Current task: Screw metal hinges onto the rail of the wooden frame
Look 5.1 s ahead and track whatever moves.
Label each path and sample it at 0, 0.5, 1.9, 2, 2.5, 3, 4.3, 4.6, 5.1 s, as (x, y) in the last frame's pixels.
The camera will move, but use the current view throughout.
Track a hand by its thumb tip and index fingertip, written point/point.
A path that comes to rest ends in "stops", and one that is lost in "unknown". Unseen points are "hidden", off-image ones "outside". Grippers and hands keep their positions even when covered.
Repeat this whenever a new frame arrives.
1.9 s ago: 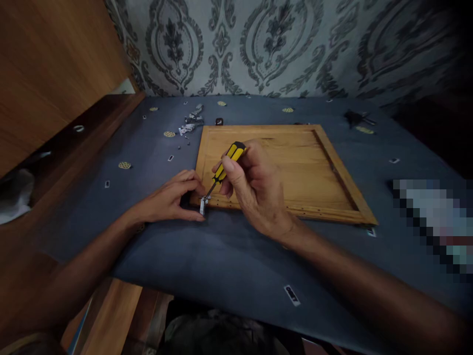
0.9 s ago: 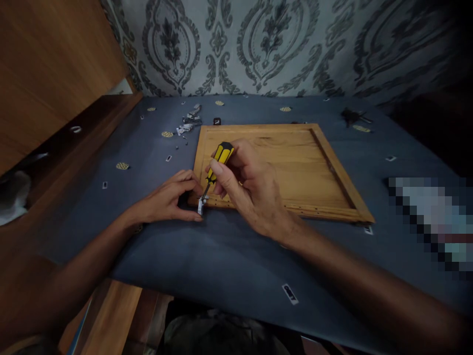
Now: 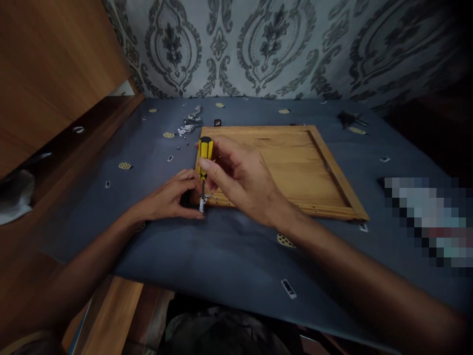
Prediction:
yellow and black screwdriver: (205, 160) (213, 154) (201, 163) (202, 164) (198, 165) (208, 158) (204, 165) (215, 152) (211, 159)
right hand: (190, 161)/(200, 165) (190, 150)/(214, 159) (184, 170)/(203, 176) (182, 169)/(202, 171) (183, 175)/(200, 177) (190, 161)/(211, 168) (184, 175)/(208, 177) (191, 156)/(210, 160) (188, 165)/(213, 170)

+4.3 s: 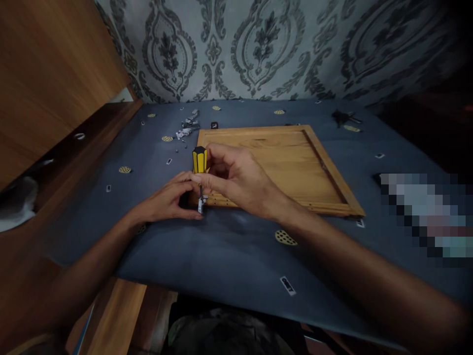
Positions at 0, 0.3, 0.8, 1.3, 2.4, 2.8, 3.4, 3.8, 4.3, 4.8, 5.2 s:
yellow and black screwdriver: (200, 167) (210, 154) (206, 161) (204, 163) (200, 166) (208, 156) (208, 161) (207, 163) (206, 164) (205, 165) (203, 169)
right hand: (181, 176)/(204, 178) (187, 158)/(206, 162) (185, 167)/(209, 171) (183, 170)/(207, 173) (184, 177)/(206, 177) (185, 165)/(203, 168) (187, 168)/(207, 170) (189, 170)/(207, 173) unknown

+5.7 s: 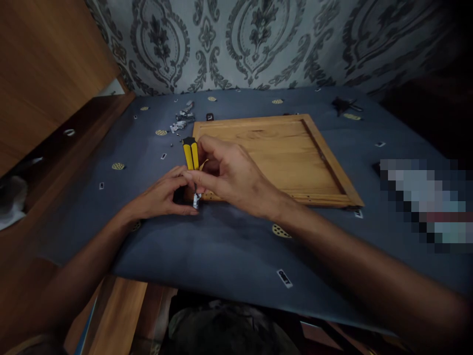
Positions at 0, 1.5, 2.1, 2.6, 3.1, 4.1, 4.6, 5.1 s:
yellow and black screwdriver: (193, 164) (199, 157) (193, 163) stops
right hand: (174, 173)/(201, 171) (175, 163)/(203, 167) (174, 175)/(196, 175) stops

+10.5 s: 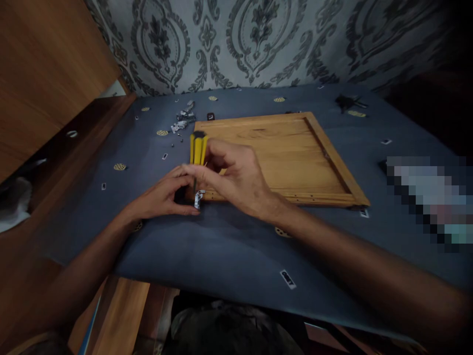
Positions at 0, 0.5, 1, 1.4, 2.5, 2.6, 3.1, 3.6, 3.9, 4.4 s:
yellow and black screwdriver: (197, 158) (200, 154) (199, 156) (197, 161) (205, 144) (204, 151) (202, 155) (199, 162) stops
right hand: (175, 162)/(202, 171) (177, 161)/(202, 170) (176, 162)/(208, 171) (175, 168)/(204, 174) (179, 151)/(205, 159) (178, 156)/(205, 163) (179, 160)/(205, 168) (175, 168)/(204, 169) (181, 168)/(199, 166) (176, 169)/(201, 170)

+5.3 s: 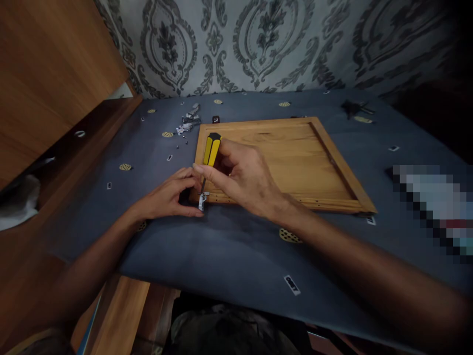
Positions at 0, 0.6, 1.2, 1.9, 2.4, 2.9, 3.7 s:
yellow and black screwdriver: (210, 159) (210, 161) (213, 163) (221, 159) (221, 163) (205, 168) (218, 163)
right hand: (189, 163)/(205, 169) (189, 166)/(211, 172) (190, 171)/(197, 169) (192, 156)/(214, 169) (196, 164)/(213, 172) (185, 175)/(203, 181) (197, 167)/(223, 172)

